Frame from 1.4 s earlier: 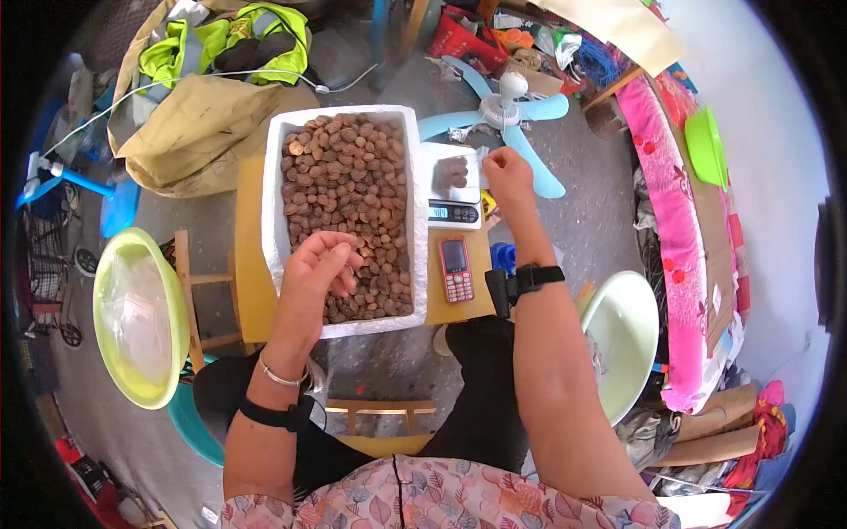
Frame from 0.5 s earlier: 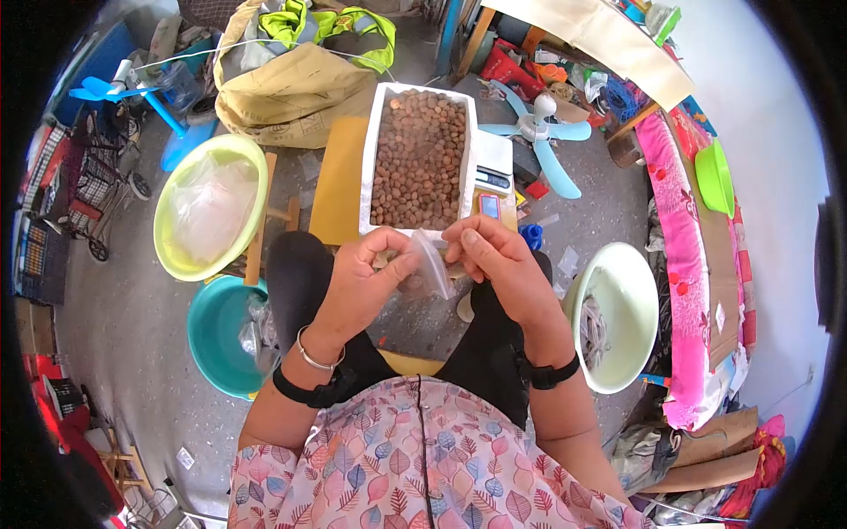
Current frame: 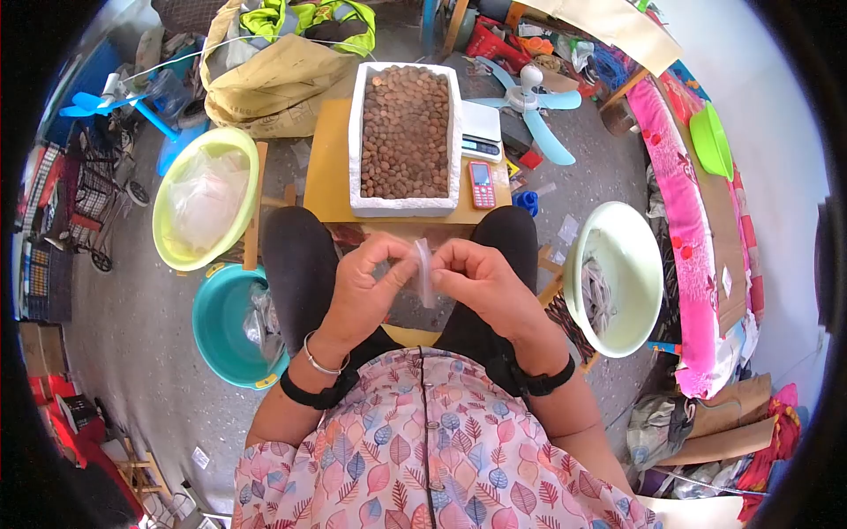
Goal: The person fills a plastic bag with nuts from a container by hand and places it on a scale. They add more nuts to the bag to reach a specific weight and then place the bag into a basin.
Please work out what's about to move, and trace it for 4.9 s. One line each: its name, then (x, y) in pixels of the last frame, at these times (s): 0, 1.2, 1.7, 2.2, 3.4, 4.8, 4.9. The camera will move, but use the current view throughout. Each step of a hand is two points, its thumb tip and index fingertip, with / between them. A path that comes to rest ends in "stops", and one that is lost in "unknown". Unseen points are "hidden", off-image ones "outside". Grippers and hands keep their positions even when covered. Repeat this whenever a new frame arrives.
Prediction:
small clear plastic bag of nuts: (422, 274) (437, 275) (438, 278) (443, 284) (607, 253) hidden hidden
left hand: (416, 264)/(411, 261) (432, 275)/(427, 275) (424, 274)/(424, 283) (434, 276)/(433, 283) (418, 234)/(422, 236) (182, 233)/(186, 230) (171, 238)/(178, 229)
right hand: (434, 275)/(432, 276) (444, 283)/(441, 281) (461, 276)/(455, 272) (455, 273)/(440, 251) (623, 251)/(622, 248) (489, 264)/(489, 235) (488, 262)/(489, 233)

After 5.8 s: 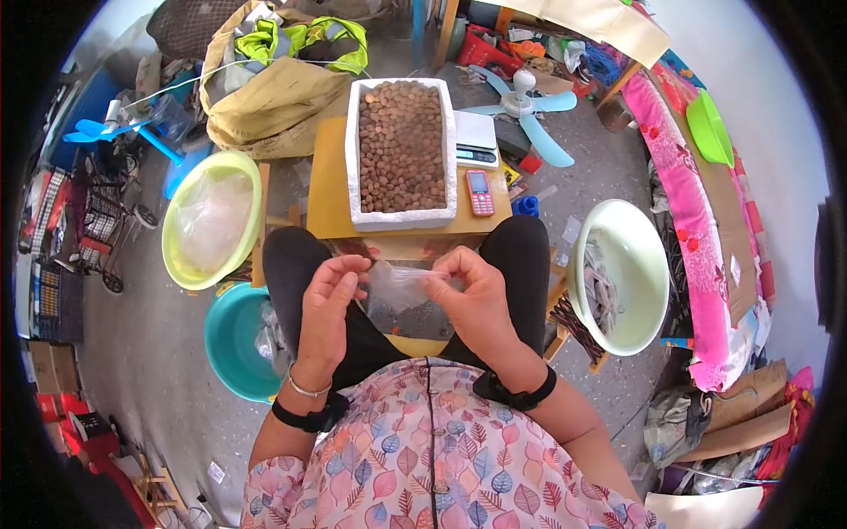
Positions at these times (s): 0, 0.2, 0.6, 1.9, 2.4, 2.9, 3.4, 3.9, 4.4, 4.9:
small clear zip bag: (396, 286) (402, 284) (402, 271) (390, 139) (393, 145) (378, 140) (379, 142) (388, 143) (380, 137) (379, 139)
left hand: (354, 272)/(361, 263) (376, 290)/(379, 290) (396, 270)/(394, 274) (375, 138)/(375, 130) (382, 136)/(388, 135) (367, 130)/(369, 134) (370, 132)/(374, 132) (380, 132)/(382, 133) (370, 125)/(374, 126) (369, 129)/(373, 128)
right hand: (420, 280)/(437, 280) (416, 285)/(433, 282) (406, 296)/(419, 288) (405, 138)/(412, 148) (407, 140)/(412, 151) (405, 170)/(403, 165) (400, 166)/(402, 158) (404, 132)/(401, 121) (401, 172)/(399, 166) (403, 147)/(404, 144)

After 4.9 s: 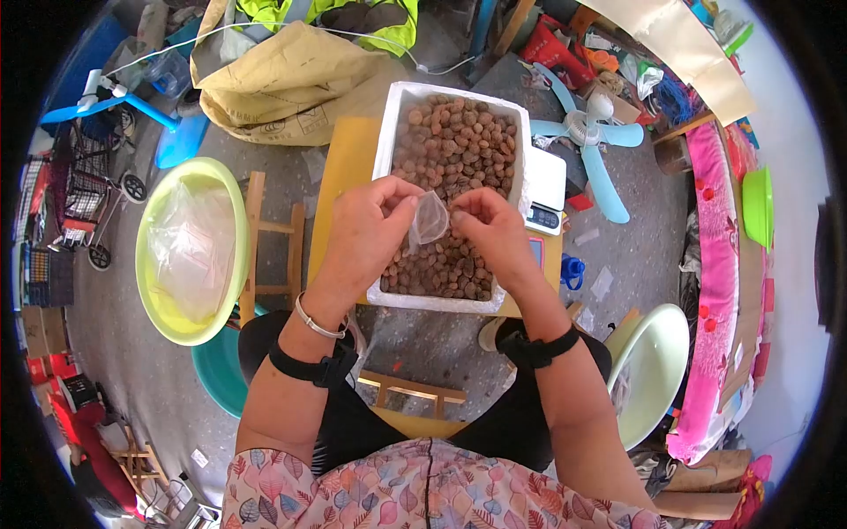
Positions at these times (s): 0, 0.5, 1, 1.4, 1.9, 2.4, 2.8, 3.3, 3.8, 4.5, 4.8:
small clear zip bag: (426, 221) (442, 226) (423, 204) (418, 206) (443, 221) (430, 213) (427, 215) (433, 218) (442, 230) (435, 238) (433, 235)
left hand: (413, 201)/(418, 196) (433, 206)/(435, 200) (409, 182)/(412, 178) (406, 186)/(409, 182) (434, 203)/(436, 199) (418, 192)/(419, 191) (418, 195)/(418, 196) (425, 199)/(426, 198) (434, 211)/(435, 203) (421, 219)/(425, 214) (419, 216)/(423, 210)
right hand: (455, 217)/(456, 209) (467, 222)/(472, 207) (420, 251)/(415, 239) (438, 232)/(436, 223) (472, 223)/(478, 207) (474, 230)/(472, 225) (462, 227)/(458, 221) (482, 206)/(481, 192) (457, 238)/(462, 230) (478, 196)/(475, 186) (469, 190)/(473, 181)

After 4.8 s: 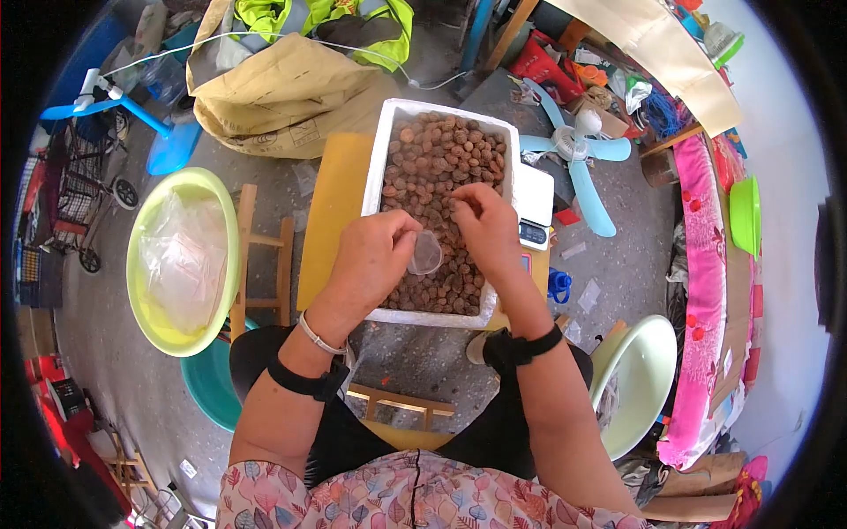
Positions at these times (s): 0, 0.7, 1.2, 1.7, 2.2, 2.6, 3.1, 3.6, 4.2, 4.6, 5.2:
right hand: (459, 209)/(462, 199) (457, 227)/(457, 213) (449, 215)/(450, 205) (445, 253)/(447, 239) (456, 256)/(450, 248) (447, 249)/(446, 241) (476, 228)/(476, 230) (467, 238)/(471, 231) (450, 263)/(448, 254) (468, 237)/(467, 235) (457, 256)/(457, 249)

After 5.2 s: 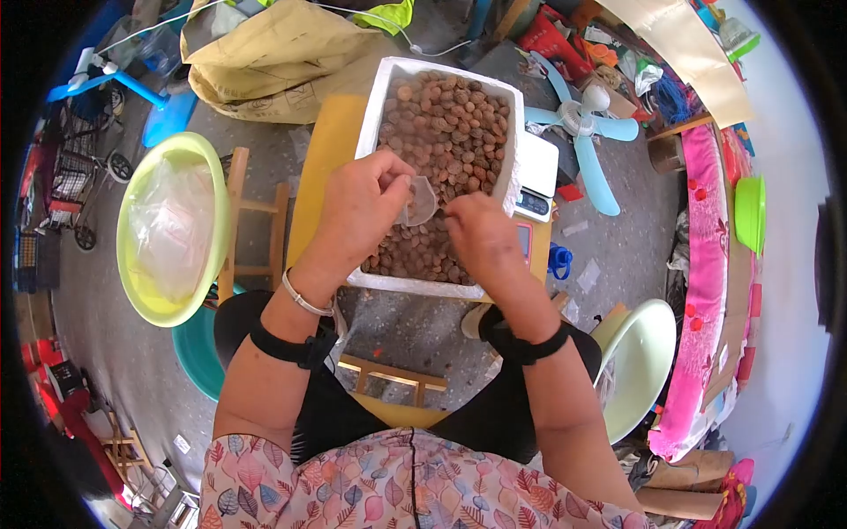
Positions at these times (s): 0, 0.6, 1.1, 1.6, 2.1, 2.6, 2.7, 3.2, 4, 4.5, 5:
round brown nut: hidden (441, 212) (429, 196) hidden hidden hidden hidden hidden hidden hidden hidden
left hand: (405, 179)/(406, 176) (405, 183)/(406, 180) (411, 185)/(411, 180) (404, 197)/(405, 195) (402, 195)/(405, 191) (405, 196)/(407, 192) stops
right hand: (453, 220)/(454, 212) (442, 217)/(445, 214) (440, 208)/(454, 188) (451, 209)/(455, 209) (433, 256)/(424, 246) (460, 207)/(461, 208) (465, 203)/(465, 203) (464, 202)/(473, 190) (431, 248)/(424, 235) (458, 215)/(461, 199) (454, 245)/(447, 238)

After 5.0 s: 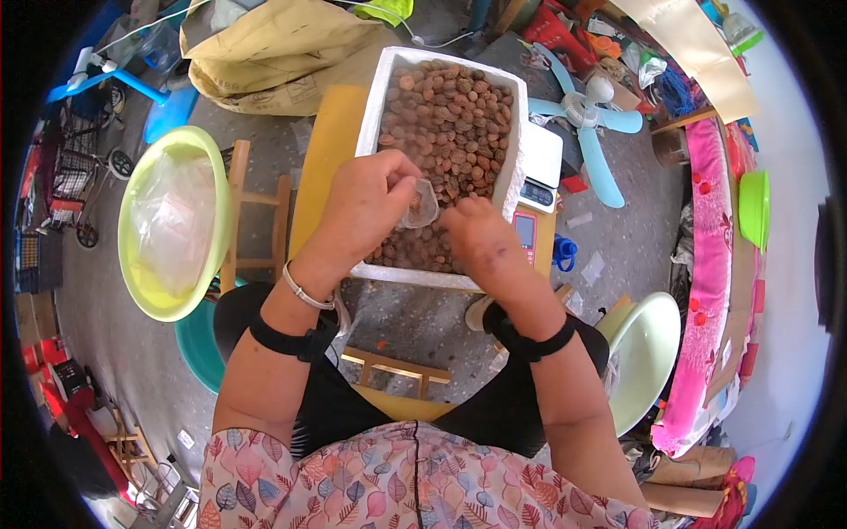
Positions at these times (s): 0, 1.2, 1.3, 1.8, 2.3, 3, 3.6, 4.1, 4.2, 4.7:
right hand: (458, 235)/(450, 228) (462, 230)/(462, 220) (458, 240)/(456, 232) (458, 214)/(454, 201) (459, 197)/(461, 180) (469, 230)/(461, 219) (462, 210)/(464, 201) (434, 211)/(438, 194) (463, 193)/(472, 179) (460, 227)/(455, 218)

